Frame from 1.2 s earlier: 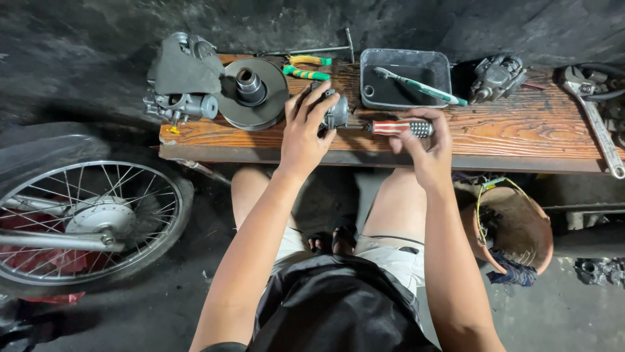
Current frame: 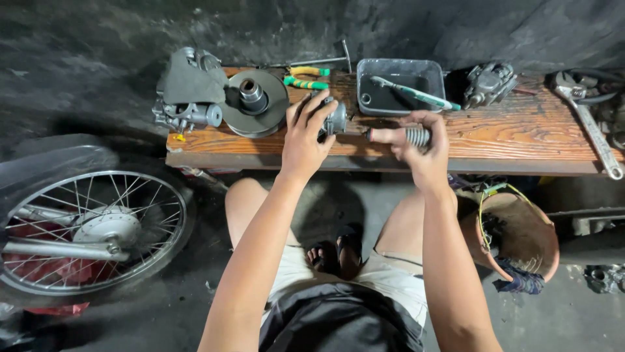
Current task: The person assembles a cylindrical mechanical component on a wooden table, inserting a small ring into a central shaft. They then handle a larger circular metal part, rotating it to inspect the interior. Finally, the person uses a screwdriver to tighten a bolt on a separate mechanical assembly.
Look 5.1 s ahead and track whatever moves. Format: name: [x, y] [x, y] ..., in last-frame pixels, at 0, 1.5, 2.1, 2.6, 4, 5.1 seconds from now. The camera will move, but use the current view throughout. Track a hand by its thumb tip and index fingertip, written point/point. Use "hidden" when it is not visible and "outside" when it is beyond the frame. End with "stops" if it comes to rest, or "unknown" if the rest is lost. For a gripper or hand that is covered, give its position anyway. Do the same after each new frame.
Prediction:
right hand: [400, 137]/[415, 117] [415, 132]/[416, 109] [412, 135]/[419, 113] [416, 131]/[418, 113] [413, 134]/[416, 121] [412, 137]/[422, 121]

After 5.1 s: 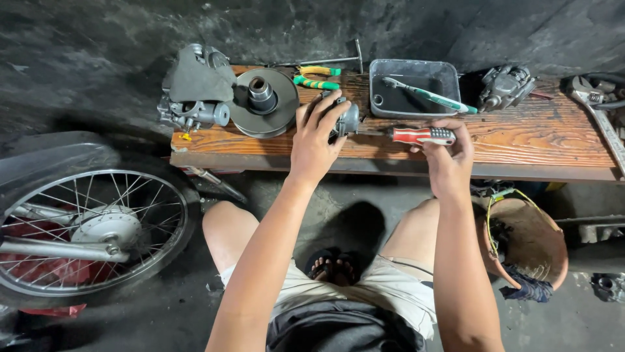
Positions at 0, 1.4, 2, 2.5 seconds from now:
right hand: [428, 141]/[438, 125] [368, 131]/[373, 132] [366, 131]/[372, 130] [377, 132]/[378, 127]

